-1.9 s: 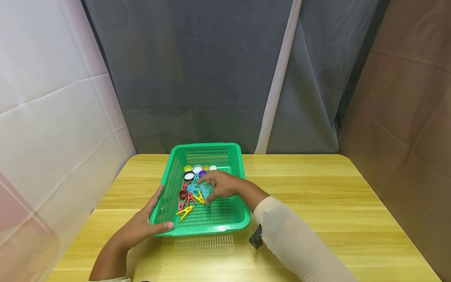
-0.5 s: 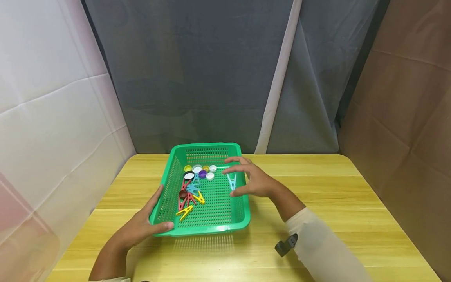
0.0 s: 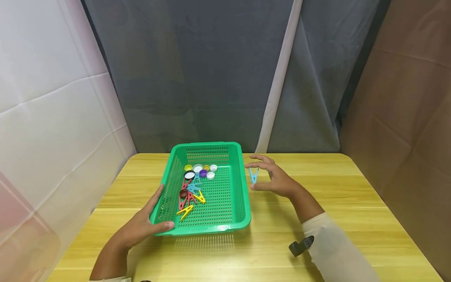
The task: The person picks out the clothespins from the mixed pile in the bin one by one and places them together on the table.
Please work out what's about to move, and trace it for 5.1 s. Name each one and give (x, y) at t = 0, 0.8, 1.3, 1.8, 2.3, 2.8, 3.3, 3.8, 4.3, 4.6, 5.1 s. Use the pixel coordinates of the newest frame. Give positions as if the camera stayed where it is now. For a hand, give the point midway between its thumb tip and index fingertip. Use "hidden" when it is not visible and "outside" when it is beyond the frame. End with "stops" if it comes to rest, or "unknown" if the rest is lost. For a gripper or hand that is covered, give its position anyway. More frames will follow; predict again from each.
light blue clothespin: (254, 176) (257, 186) (254, 189) (252, 192) (251, 192) (252, 192) (252, 193) (252, 193) (252, 193) (252, 193) hidden
right hand: (238, 176) (244, 184) (241, 188) (239, 190) (239, 189) (239, 188) (242, 180) (243, 170) (228, 162) (215, 163) (197, 175)

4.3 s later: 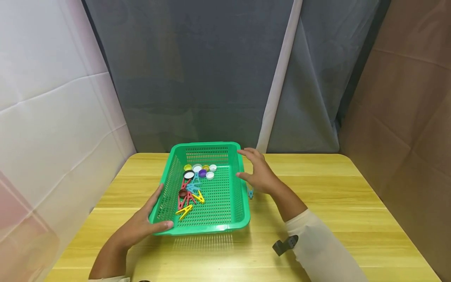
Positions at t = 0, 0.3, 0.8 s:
right hand: (228, 162) (214, 163) (196, 175)

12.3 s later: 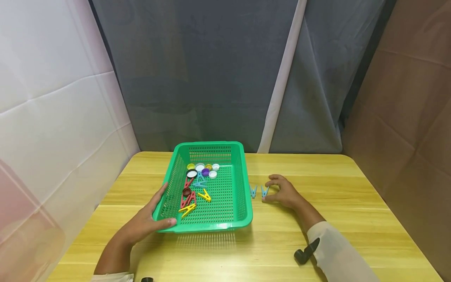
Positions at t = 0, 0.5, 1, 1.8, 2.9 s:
right hand: (254, 191) (253, 191) (253, 191) (254, 179) (214, 164)

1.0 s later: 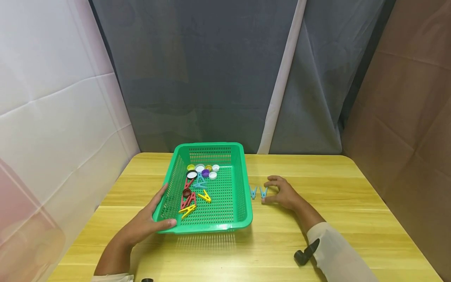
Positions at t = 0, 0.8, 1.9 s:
right hand: (253, 191) (254, 180) (214, 164)

